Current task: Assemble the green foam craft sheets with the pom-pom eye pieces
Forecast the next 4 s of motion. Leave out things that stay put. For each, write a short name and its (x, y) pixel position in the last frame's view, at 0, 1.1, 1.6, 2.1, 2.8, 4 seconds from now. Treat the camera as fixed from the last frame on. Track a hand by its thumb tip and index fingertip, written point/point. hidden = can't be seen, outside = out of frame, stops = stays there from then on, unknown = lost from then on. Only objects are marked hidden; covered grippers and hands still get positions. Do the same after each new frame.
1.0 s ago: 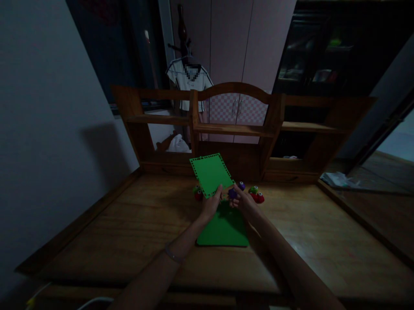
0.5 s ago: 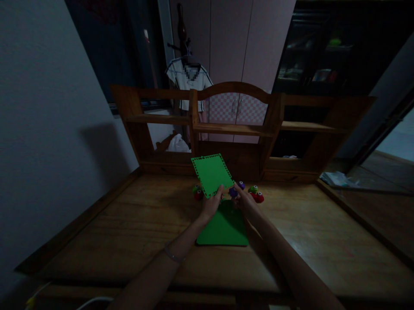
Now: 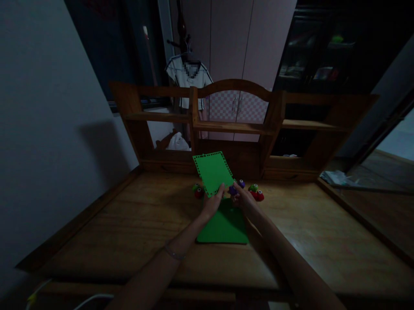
green sheet with punched border: (213, 172) (217, 172) (220, 173) (222, 174) (221, 175) hidden
left hand: (223, 184)/(224, 182) (226, 186)/(226, 184) (228, 187)/(228, 185) (230, 188)/(229, 198) (229, 188)/(229, 202) unknown

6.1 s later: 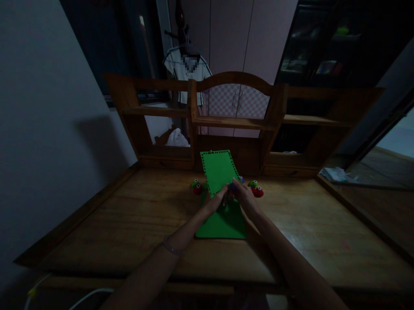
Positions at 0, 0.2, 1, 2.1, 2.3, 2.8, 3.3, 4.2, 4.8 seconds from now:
right hand: (235, 181)/(233, 191) (235, 180)/(232, 189) (242, 177)/(233, 188) stops

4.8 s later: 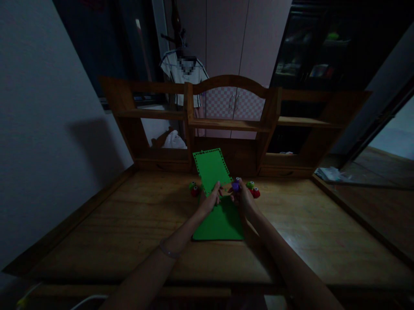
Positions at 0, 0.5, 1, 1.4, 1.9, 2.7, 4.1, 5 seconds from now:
green sheet with punched border: (212, 169) (212, 170) (212, 170) (213, 170) (213, 169) (214, 170) (210, 168) (181, 173)
left hand: (219, 182)/(223, 194) (220, 183)/(223, 196) (220, 182)/(223, 197) (220, 182)/(223, 197) (220, 183)/(223, 197) (221, 183)/(224, 195) (217, 181)/(221, 190) (198, 176)/(204, 182)
right hand: (241, 180)/(230, 191) (240, 179)/(230, 191) (240, 180)/(230, 191) (239, 180)/(230, 192) (238, 180)/(230, 192) (239, 180)/(230, 192) (239, 179)/(236, 183) (233, 190)/(232, 185)

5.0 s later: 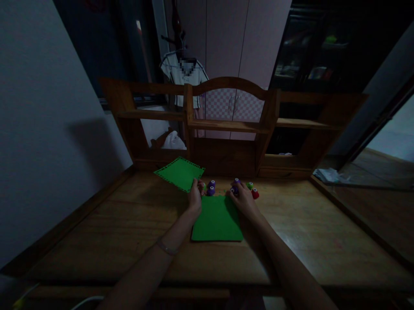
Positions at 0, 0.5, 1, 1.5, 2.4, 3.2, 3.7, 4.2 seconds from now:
green sheet with punched border: (180, 174) (203, 172) (198, 182) (202, 174) (210, 175) (213, 173) (215, 172) (206, 168)
left hand: (197, 177)/(203, 183) (220, 183)/(222, 189) (203, 178)/(214, 184) (220, 184)/(217, 192) (228, 191)/(222, 205) (230, 194)/(228, 204) (230, 196)/(230, 200) (213, 180)/(217, 192)
right hand: (232, 191)/(231, 186) (232, 190)/(231, 187) (233, 190)/(231, 186) (233, 190)/(232, 185) (232, 186)/(231, 188) (235, 184)/(233, 187) (236, 184)/(234, 186) (258, 175)/(254, 175)

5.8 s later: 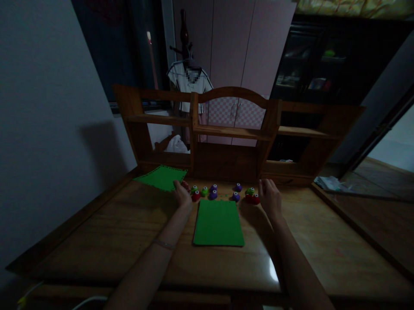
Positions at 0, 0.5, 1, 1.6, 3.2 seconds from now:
green sheet with punched border: (162, 178) (166, 178) (162, 177) (162, 179) (197, 171)
left hand: (176, 179)/(186, 185) (180, 179)/(188, 184) (176, 179)/(185, 183) (177, 179)/(185, 184) (205, 179)/(213, 187)
right hand: (262, 183)/(260, 185) (255, 190)/(259, 194) (250, 199)/(252, 194) (250, 205)/(250, 195) unknown

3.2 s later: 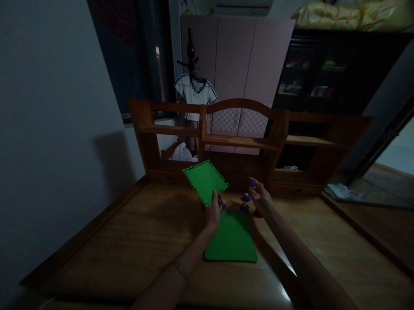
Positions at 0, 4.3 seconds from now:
green sheet with punched border: (206, 181) (226, 187)
left hand: (215, 190)/(222, 198) (235, 200)/(236, 203)

